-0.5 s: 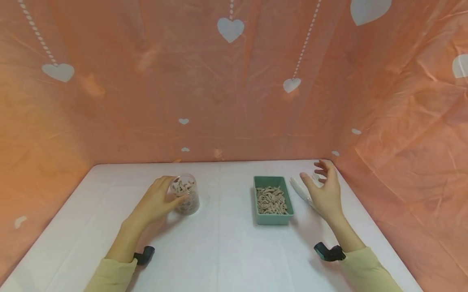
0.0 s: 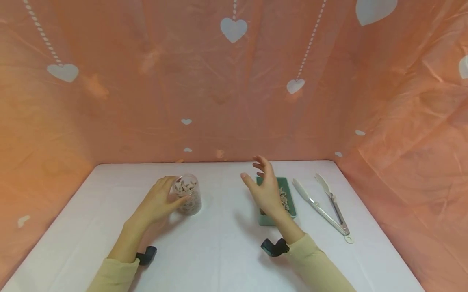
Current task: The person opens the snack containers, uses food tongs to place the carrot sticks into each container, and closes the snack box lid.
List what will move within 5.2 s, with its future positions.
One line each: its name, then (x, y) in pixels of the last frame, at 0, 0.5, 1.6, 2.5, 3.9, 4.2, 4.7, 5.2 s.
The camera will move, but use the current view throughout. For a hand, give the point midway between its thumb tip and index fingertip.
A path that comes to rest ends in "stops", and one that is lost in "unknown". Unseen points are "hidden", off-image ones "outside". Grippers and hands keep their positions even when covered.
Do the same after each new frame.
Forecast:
round clear plastic lid: hidden hidden (156, 217) (151, 180) (185, 182) stops
left hand: (181, 188) (174, 183) (155, 221) (152, 179) (186, 179) stops
right hand: (246, 165) (207, 174) (187, 189) stops

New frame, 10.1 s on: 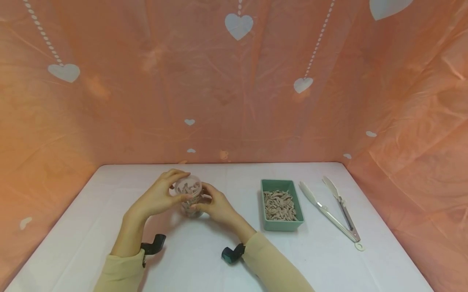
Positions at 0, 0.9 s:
left hand: (188, 185) (182, 177)

